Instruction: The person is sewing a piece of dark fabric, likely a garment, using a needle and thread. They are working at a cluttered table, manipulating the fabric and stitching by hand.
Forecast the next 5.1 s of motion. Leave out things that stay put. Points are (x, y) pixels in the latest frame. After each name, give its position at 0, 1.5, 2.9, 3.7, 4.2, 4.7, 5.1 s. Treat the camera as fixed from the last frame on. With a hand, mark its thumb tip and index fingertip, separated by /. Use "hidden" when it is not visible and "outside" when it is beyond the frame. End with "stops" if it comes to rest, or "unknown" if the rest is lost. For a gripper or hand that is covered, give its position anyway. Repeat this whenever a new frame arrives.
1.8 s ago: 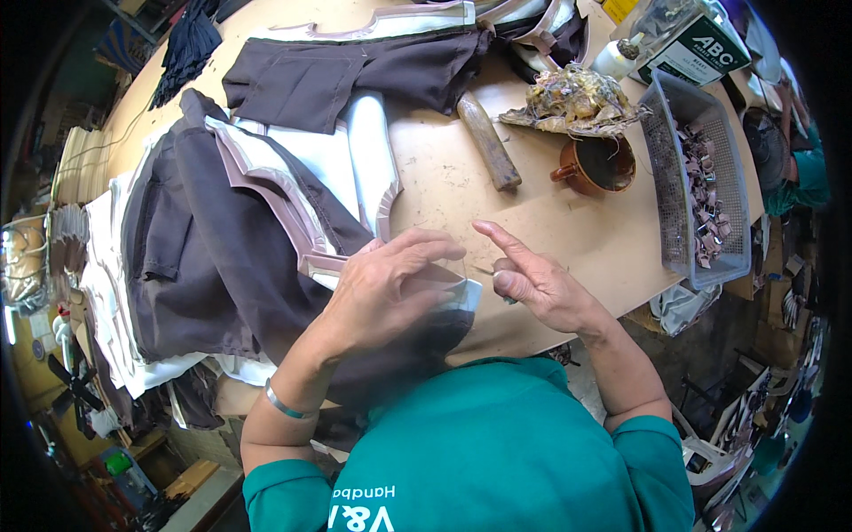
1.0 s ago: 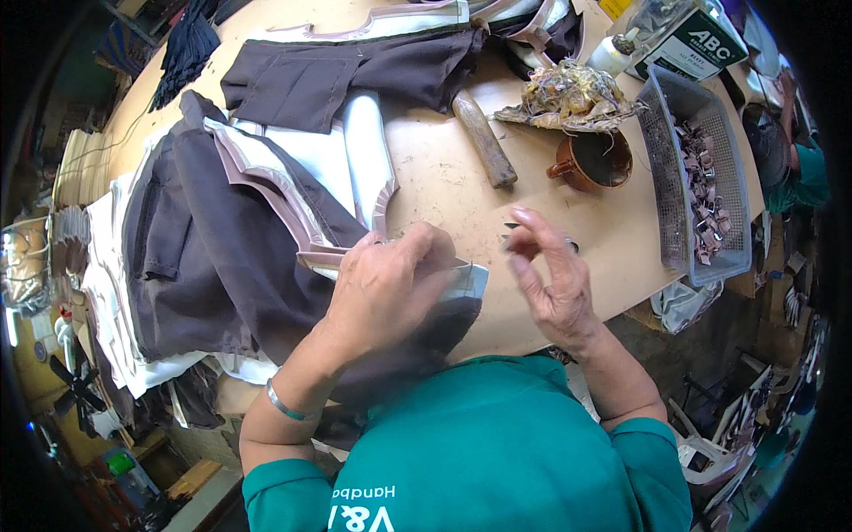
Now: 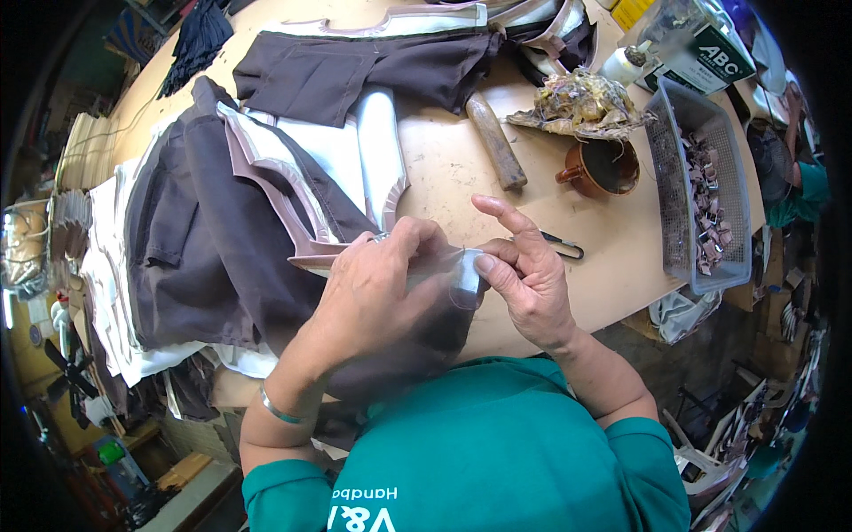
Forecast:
dark fabric piece with white and pink trim: (293, 259) (293, 222) (288, 254) (289, 255) (286, 254) (309, 227) (308, 235)
left hand: (438, 276)/(433, 243) (422, 256)/(409, 221) (426, 255)/(403, 236) (427, 268)/(409, 245) (434, 299)/(416, 258) (396, 287)/(394, 279) (438, 307)/(429, 288)
right hand: (481, 260)/(475, 202) (443, 304)/(398, 286) (459, 252)/(431, 209) (475, 272)/(442, 237) (489, 216)/(464, 183) (525, 238)/(523, 181) (491, 269)/(480, 190)

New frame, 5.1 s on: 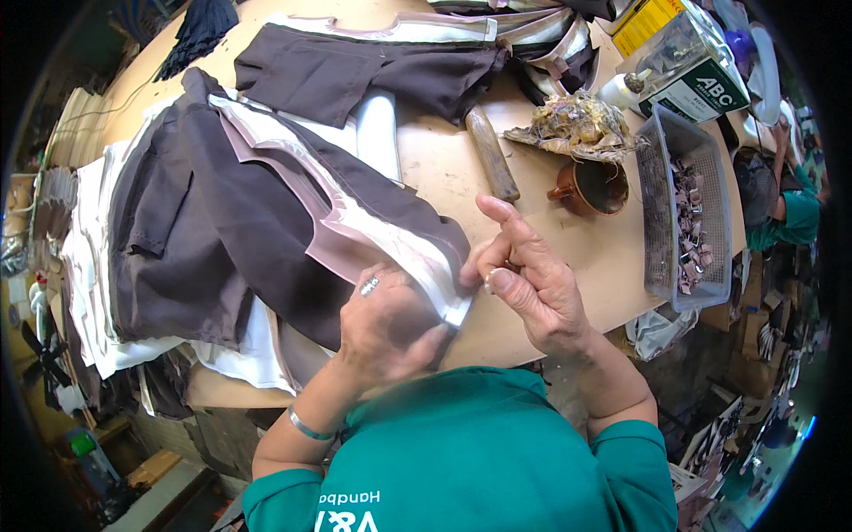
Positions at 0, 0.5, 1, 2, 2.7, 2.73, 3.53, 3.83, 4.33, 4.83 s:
dark fabric piece with white and pink trim: (304, 233) (300, 230) (304, 229) (313, 238) (323, 236) (323, 236) (324, 235) (324, 234) (332, 229) (326, 225)
left hand: (430, 314)/(423, 294) (453, 279)/(447, 246) (437, 276)/(427, 266) (442, 315)/(435, 289) (437, 305)/(439, 286) (438, 304)/(440, 285) (434, 302)/(433, 279) (427, 305)/(426, 278) (435, 312)/(430, 284) (442, 326)/(437, 309)
right hand: (489, 279)/(482, 201) (496, 283)/(481, 202) (496, 291)/(485, 203) (467, 323)/(454, 294) (470, 330)/(461, 304) (472, 328)/(461, 305) (473, 313)/(469, 281) (467, 309)/(465, 266) (546, 285)/(552, 243) (595, 234)/(609, 189)

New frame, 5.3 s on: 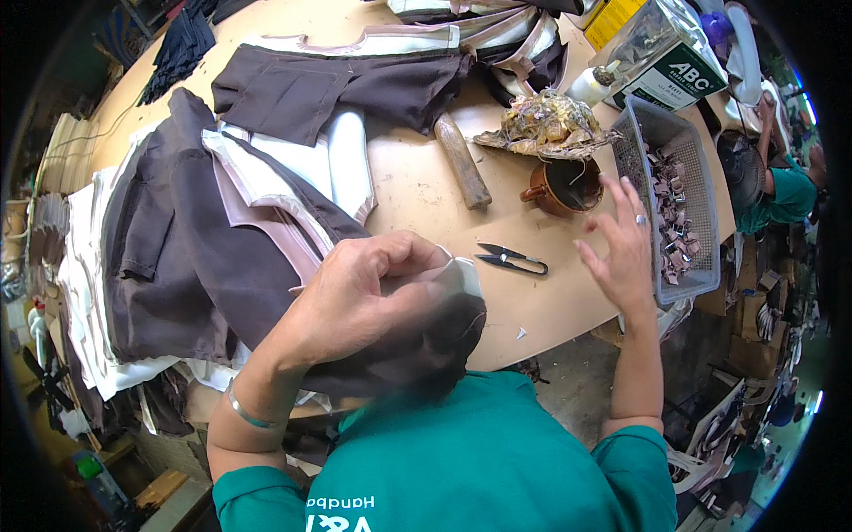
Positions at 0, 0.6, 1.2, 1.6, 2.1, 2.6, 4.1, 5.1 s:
dark fabric piece with white and pink trim: (277, 263) (287, 263) (287, 259) (300, 254) (304, 249) (304, 251) (342, 213) (351, 218)
left hand: (442, 285)/(442, 273) (436, 256)/(454, 244) (434, 248)/(450, 236) (436, 243)/(449, 230) (432, 240)/(447, 228) (434, 247)/(452, 237) (449, 301)/(427, 273) (425, 273)/(423, 250)
right hand: (574, 248)/(589, 224) (438, 333)/(456, 239) (440, 319)/(450, 230) (463, 317)/(474, 237) (558, 220)/(585, 193) (503, 313)/(483, 252) (540, 289)/(551, 255) (460, 359)/(455, 290)

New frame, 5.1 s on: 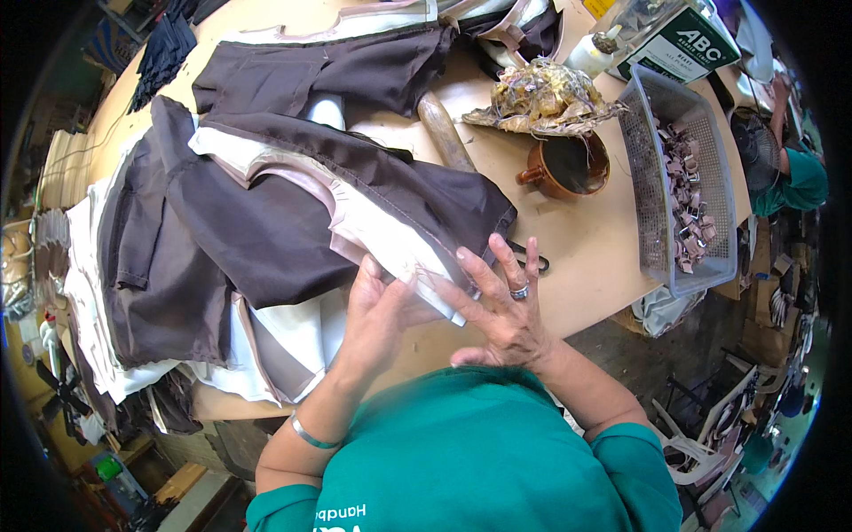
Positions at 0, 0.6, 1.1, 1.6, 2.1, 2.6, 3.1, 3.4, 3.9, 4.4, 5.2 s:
left hand: (408, 271)/(407, 244) (396, 270)/(393, 245) (408, 276)/(387, 230) (405, 301)/(387, 233) (404, 296)/(380, 219) (410, 284)/(393, 225) (411, 283)/(396, 231) (412, 284)/(396, 231) (419, 295)/(397, 241) (416, 292)/(400, 243) (373, 241)/(372, 220)
right hand: (449, 360)/(442, 286) (463, 360)/(462, 315) (557, 225)/(579, 208) (443, 295)/(412, 268) (482, 370)/(454, 313) (446, 325)/(445, 304) (450, 316)/(450, 317) (466, 293)/(468, 292) (451, 271)/(448, 231) (410, 237)/(394, 189) (510, 271)/(513, 217)

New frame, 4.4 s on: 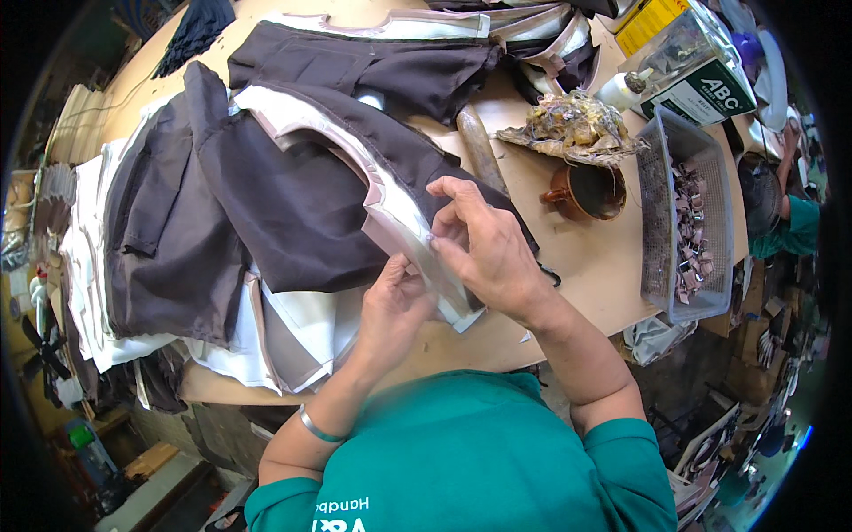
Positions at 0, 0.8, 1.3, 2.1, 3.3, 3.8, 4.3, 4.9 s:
dark fabric piece with white and pink trim: (359, 193) (359, 196) (360, 194) (351, 184) (355, 183) (371, 177) hidden (377, 201)
left hand: (438, 293)/(426, 244) (401, 239)/(401, 219) (391, 247)/(390, 225) (398, 252)/(393, 226) (297, 125)/(272, 118) (284, 83)/(253, 70) unknown
right hand: (442, 239)/(435, 191) (537, 280)/(546, 231) (671, 233)/(670, 205) (603, 113)/(596, 76) (626, 140)/(621, 99) (653, 172)/(657, 141) (620, 202)/(647, 155) (524, 252)/(535, 194)

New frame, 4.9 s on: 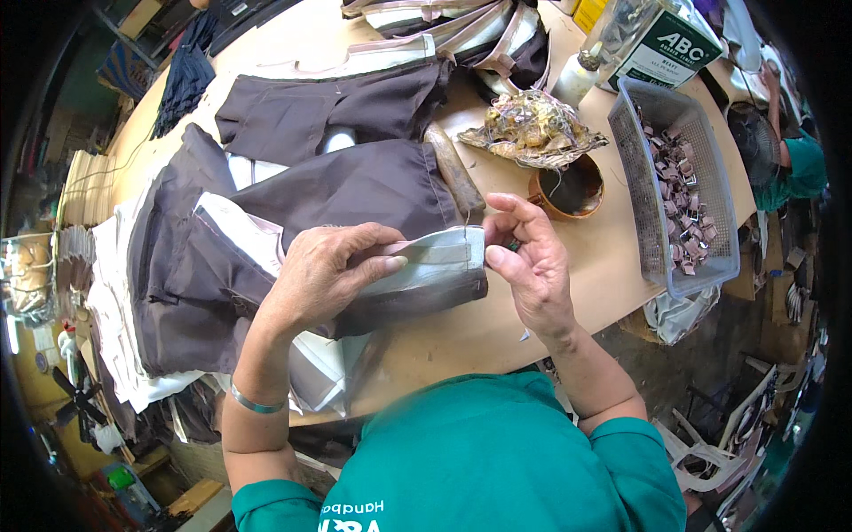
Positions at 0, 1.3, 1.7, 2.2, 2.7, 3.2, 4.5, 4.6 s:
dark fabric piece with white and pink trim: (346, 233) (321, 237) (321, 240) (325, 240) (327, 240) (331, 243) (332, 259) (332, 260)
left hand: (398, 263)/(393, 243) (460, 269)/(449, 253) (462, 271)/(459, 255) (465, 271)/(444, 251) (464, 278)/(457, 263) (462, 289)/(450, 261) (456, 301)/(453, 300) (455, 302)/(451, 301)
right hand: (488, 255)/(491, 198) (478, 263)/(487, 208) (474, 269)/(486, 220) (482, 263)/(491, 210) (475, 266)/(478, 221) (487, 270)/(489, 228) (477, 308)/(452, 298) (475, 312)/(450, 303)

